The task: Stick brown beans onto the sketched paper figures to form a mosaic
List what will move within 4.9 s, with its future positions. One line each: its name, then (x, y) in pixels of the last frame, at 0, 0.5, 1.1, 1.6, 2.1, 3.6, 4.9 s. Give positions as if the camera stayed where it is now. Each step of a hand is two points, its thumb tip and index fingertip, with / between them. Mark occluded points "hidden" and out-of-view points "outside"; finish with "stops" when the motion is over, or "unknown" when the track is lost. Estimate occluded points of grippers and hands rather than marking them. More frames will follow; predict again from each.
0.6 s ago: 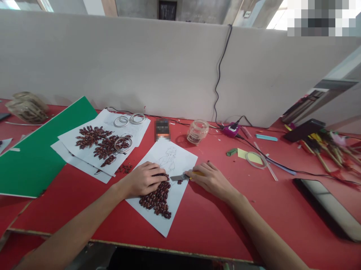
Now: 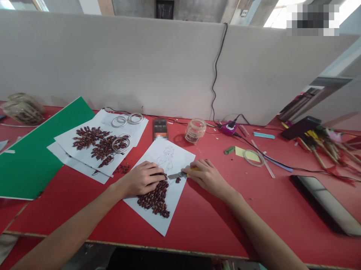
right hand: (190, 174)/(182, 170) (188, 167)/(188, 168) (190, 168)/(189, 169) (190, 168)/(189, 169) (190, 168)/(190, 170) (189, 169)/(189, 170) (192, 173)/(186, 173)

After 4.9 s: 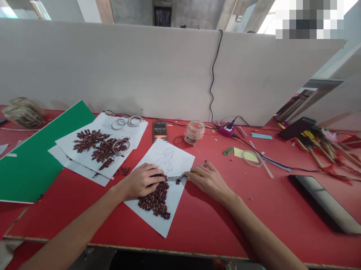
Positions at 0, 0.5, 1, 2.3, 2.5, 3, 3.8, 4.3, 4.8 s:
left hand: (158, 182)/(166, 180) (159, 182)/(166, 181) (159, 182)/(167, 181) (159, 182)/(166, 181) (162, 175)/(166, 177) stops

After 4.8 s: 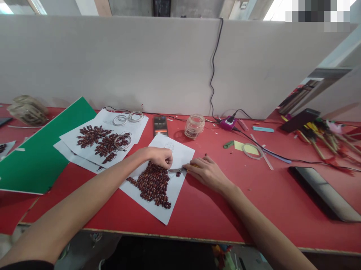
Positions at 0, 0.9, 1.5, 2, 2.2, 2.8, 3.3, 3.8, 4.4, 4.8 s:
yellow and black utility knife: (184, 168) (184, 170) (185, 169) (185, 171) (185, 170) (185, 170) (192, 164) (188, 164) stops
left hand: (166, 167)/(165, 170) (165, 167)/(165, 170) (165, 167)/(165, 170) (165, 167)/(164, 171) (165, 167)/(166, 171) (165, 166)/(168, 168) (170, 175)/(170, 156) (167, 172)/(170, 164) (164, 176)/(169, 176) (165, 178)/(168, 177)
right hand: (189, 169)/(184, 166) (190, 169)/(185, 167) (190, 169)/(185, 167) (192, 169)/(185, 167) (191, 169)/(185, 167) (191, 169)/(186, 168) (196, 162)/(196, 163) (191, 160)/(195, 165) (190, 161)/(193, 165) (189, 163)/(190, 167)

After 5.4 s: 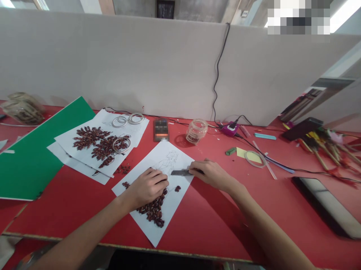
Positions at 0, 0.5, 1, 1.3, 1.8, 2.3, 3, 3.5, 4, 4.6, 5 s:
yellow and black utility knife: (188, 173) (188, 173) (188, 172) (188, 170) (187, 169) (187, 176) (188, 176) (189, 168) (190, 168) (191, 182) (185, 190)
left hand: (164, 185)/(168, 185) (164, 185)/(168, 185) (164, 185)/(168, 185) (164, 185)/(168, 185) (164, 185)/(168, 185) (164, 185)/(168, 185) (163, 186)/(168, 185) (164, 179)/(168, 178) (159, 180)/(172, 174) (166, 188)/(165, 169) (165, 191)/(168, 173)
right hand: (191, 169)/(191, 173) (191, 169)/(192, 174) (190, 169)/(191, 173) (188, 167)/(190, 172) (188, 165)/(186, 168) (193, 175)/(187, 176) (193, 175)/(188, 175) (191, 170)/(190, 169) (193, 169)/(191, 168) (193, 185)/(190, 181) (187, 193)/(183, 190)

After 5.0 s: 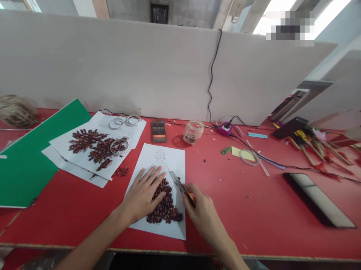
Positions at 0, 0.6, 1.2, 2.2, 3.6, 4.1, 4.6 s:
right hand: (186, 193)/(182, 189) (184, 195)/(180, 191) (188, 194)/(182, 189) (190, 200)/(178, 189) (186, 201)/(177, 187) stops

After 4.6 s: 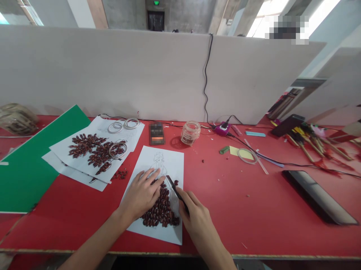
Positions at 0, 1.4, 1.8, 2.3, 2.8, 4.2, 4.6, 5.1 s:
yellow and black utility knife: (178, 194) (177, 193) (178, 192) (178, 193) (178, 193) (180, 192) (184, 190) (204, 165)
paper with sketched figure in a bean dress: (153, 193) (153, 193) (153, 193) (153, 193) (153, 193) (153, 193) (155, 193) (164, 190)
left hand: (159, 186)/(166, 177) (158, 186)/(165, 177) (159, 185)/(165, 177) (164, 174)/(165, 175) (164, 174)/(165, 175) (114, 222)/(124, 204) (160, 202)/(162, 178) (145, 185)/(148, 174)
right hand: (183, 200)/(175, 188) (183, 200)/(175, 187) (183, 200)/(175, 187) (184, 200)/(175, 186) (184, 201)/(175, 187) (184, 195)/(176, 186) (187, 192)/(181, 187) (207, 169)/(204, 160)

